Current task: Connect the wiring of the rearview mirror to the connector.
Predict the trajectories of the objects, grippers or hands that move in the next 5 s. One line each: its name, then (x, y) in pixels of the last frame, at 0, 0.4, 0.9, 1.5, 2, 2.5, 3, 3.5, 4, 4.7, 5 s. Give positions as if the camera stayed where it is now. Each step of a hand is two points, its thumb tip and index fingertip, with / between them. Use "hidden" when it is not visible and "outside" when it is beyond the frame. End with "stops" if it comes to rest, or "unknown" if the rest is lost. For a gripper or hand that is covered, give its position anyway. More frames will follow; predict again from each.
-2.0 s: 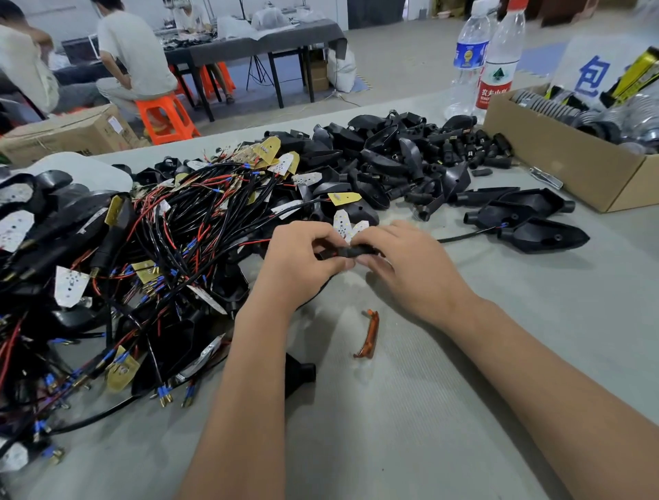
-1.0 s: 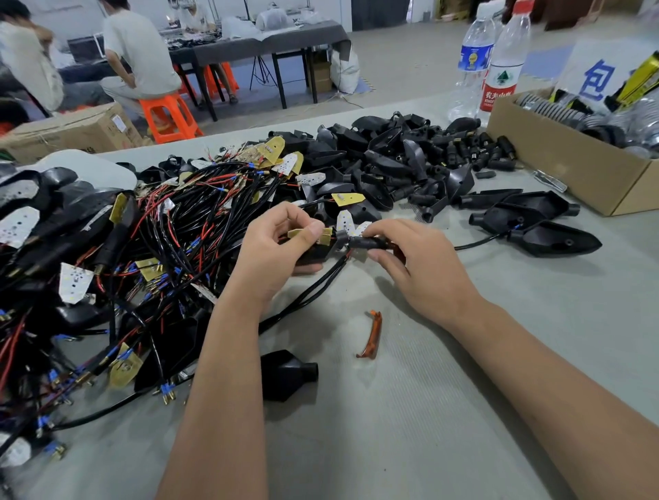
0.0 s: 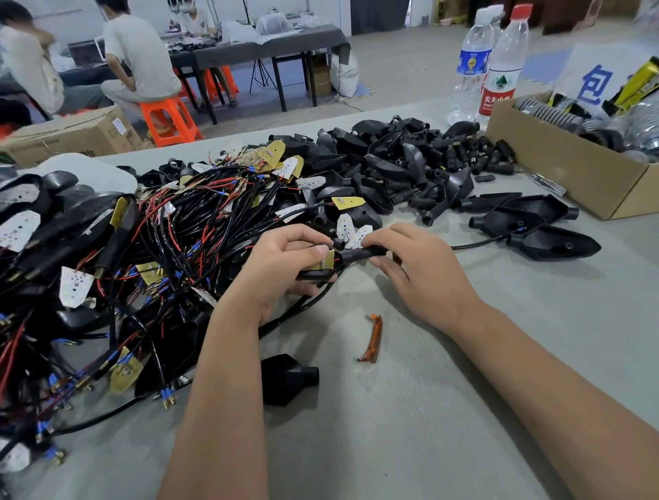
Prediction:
black mirror assembly with LED board and cable: (321, 264) (311, 264) (323, 271) (336, 271) (341, 270) (330, 263) (298, 279) (277, 279) (251, 273) (253, 272) (326, 250)
left hand: (323, 250)/(330, 246) (311, 250)/(330, 250) (327, 260)/(343, 256) (345, 253)/(354, 252) (338, 245)/(352, 263) (332, 262)/(343, 263) (295, 277)/(288, 277) (375, 278)/(385, 262) (348, 265)/(357, 250) (328, 276)/(345, 258) (330, 264)/(334, 246)
right hand: (375, 256)/(367, 244) (370, 251)/(364, 238) (365, 269)/(369, 254) (354, 265)/(349, 252) (365, 267)/(372, 264) (351, 267)/(356, 260) (397, 277)/(407, 272) (394, 258)/(402, 259) (451, 195)/(429, 226) (466, 197)/(455, 202) (478, 197)/(473, 201)

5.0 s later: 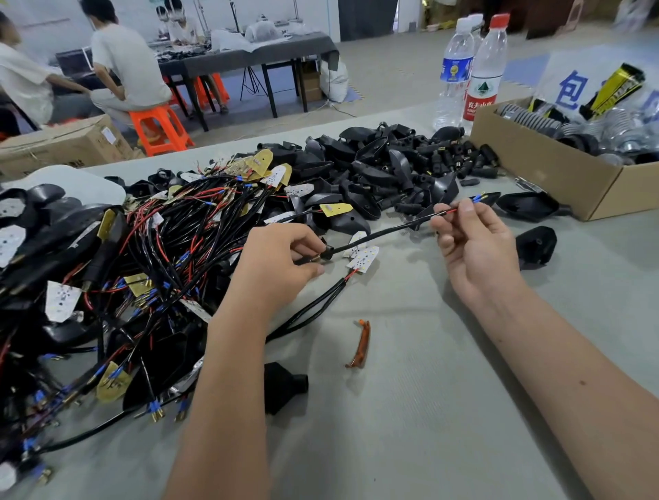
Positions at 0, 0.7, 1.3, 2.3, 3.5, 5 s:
black mirror assembly with LED board and cable: (314, 258) (317, 258) (250, 300) (250, 303) (346, 248) (290, 251)
left hand: (318, 272)/(322, 253) (329, 262)/(328, 260) (345, 257)/(349, 253) (349, 264)/(354, 271) (324, 253)/(326, 264) (273, 239)/(275, 229)
right hand: (461, 202)/(456, 206) (463, 202)/(462, 209) (465, 201)/(461, 208) (466, 207)/(464, 211) (469, 203)/(498, 212) (326, 263)/(336, 264)

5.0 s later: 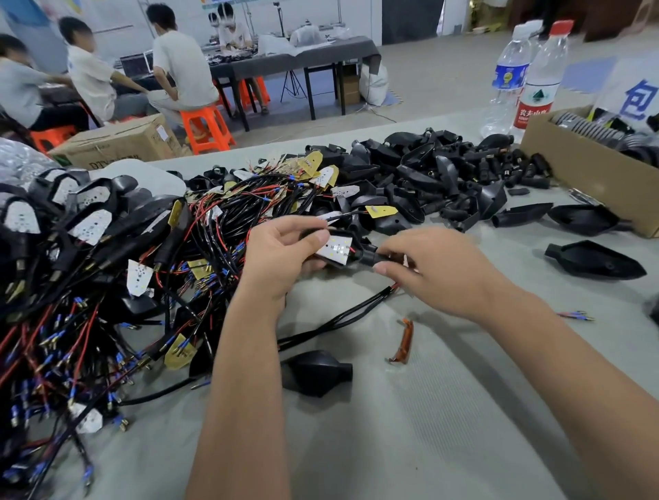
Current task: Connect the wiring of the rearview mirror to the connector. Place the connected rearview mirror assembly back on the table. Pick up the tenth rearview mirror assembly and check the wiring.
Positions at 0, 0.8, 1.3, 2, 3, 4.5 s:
black mirror assembly with LED board and cable: (334, 248) (96, 216) (122, 219) stops
black plastic mirror housing: hidden hidden hidden (379, 248) (219, 224) (370, 282)
left hand: (324, 236)/(327, 226) (7, 305)/(25, 292) (192, 242)/(201, 228) (365, 215)/(361, 251) (215, 220)/(229, 223) (375, 287)/(387, 272)
right hand: (374, 262)/(382, 264) (60, 233)/(100, 244) (239, 208)/(249, 217) (379, 264)/(392, 258) (268, 285)/(282, 272) (471, 208)/(440, 232)

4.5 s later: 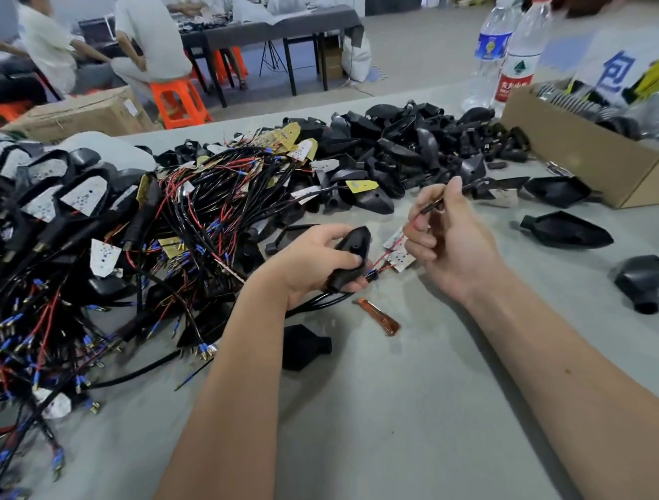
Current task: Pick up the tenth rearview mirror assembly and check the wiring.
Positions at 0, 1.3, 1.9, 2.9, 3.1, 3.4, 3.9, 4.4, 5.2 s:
black plastic mirror housing: (350, 257) (343, 236) (368, 232) (382, 206) (405, 204) (420, 216) (451, 209) (422, 208) (425, 205)
white LED board with black cable: (504, 197) (491, 198) (489, 198) (489, 197) (490, 197) (490, 194) (475, 203) (428, 200) (420, 196)
left hand: (355, 262)/(367, 246) (357, 267)/(356, 238) (379, 264)/(367, 218) (359, 239)/(357, 213) (376, 244)/(370, 225) (378, 270)/(374, 260) (266, 260)/(265, 249) (287, 215)/(280, 207) (365, 234)/(374, 236)
right hand: (450, 179)/(419, 204) (397, 212)/(395, 212) (379, 225)/(382, 226) (373, 219)/(413, 208) (371, 230)/(393, 206) (398, 209)/(404, 201) (448, 194)/(450, 188) (400, 221)/(415, 188) (397, 222)/(405, 197)

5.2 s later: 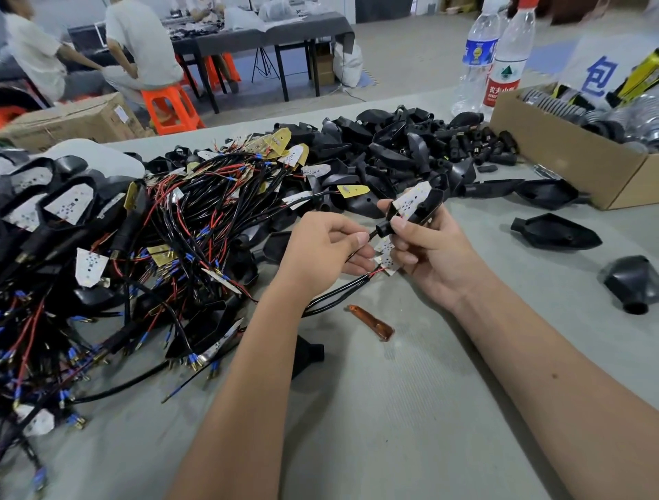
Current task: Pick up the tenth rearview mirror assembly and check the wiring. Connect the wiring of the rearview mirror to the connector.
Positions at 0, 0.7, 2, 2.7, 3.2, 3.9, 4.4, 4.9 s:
black plastic mirror housing: (416, 209) (411, 217) (425, 254) (389, 276) (494, 338) (513, 361) (479, 337) (421, 381)
white LED board with black cable: (411, 200) (409, 217) (428, 253) (392, 278) (498, 340) (513, 360) (480, 335) (421, 385)
black cylindrical connector stem: hidden hidden hidden hidden hidden hidden (473, 125) (401, 229)
left hand: (357, 238)/(366, 241) (347, 248)/(356, 256) (216, 172)/(222, 167) (237, 175)/(255, 174) (325, 212)/(346, 213) (362, 196)/(366, 196) (325, 181)/(324, 173) (313, 185)/(311, 179)
right hand: (388, 227)/(396, 202) (403, 208)/(398, 209) (411, 248)/(442, 250) (408, 205)/(431, 240) (412, 208)/(409, 200) (471, 161)/(437, 150) (458, 125)/(463, 121) (382, 234)/(389, 209)

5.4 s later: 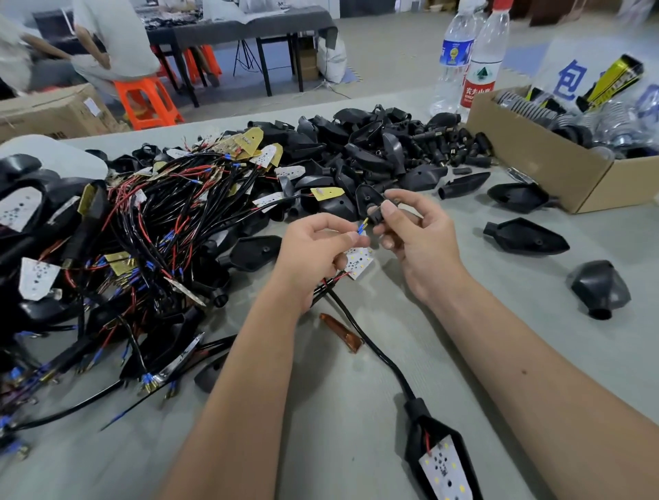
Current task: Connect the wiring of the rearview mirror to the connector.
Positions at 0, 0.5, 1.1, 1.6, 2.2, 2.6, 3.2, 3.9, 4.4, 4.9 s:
black plastic mirror housing: (441, 460) (443, 463) (440, 461) (430, 447) (429, 450) (428, 450) (425, 440) (421, 433) (423, 434) (425, 437)
white LED board with black cable: (446, 470) (442, 474) (448, 471) (423, 452) (435, 460) (434, 462) (431, 448) (425, 439) (426, 442) (430, 446)
black cylindrical connector stem: (381, 212) (377, 219) (368, 226) (359, 224) (368, 221) (405, 208) (384, 213) (389, 213) (386, 217) (381, 219)
left hand: (351, 240)/(354, 237) (351, 238)/(354, 238) (345, 236)/(351, 234) (317, 219)/(318, 228) (322, 216)/(332, 217) (364, 222)/(351, 229) (362, 230)/(338, 219) (313, 210)/(314, 207) (359, 234)/(361, 233) (358, 223)/(362, 227)
right hand: (382, 208)/(386, 197) (379, 210)/(382, 204) (368, 223)/(369, 203) (364, 228)/(359, 210) (354, 237)/(366, 213) (386, 221)/(405, 196) (379, 215)/(375, 201) (380, 213)/(378, 207) (386, 209)/(382, 206) (381, 213)/(376, 209)

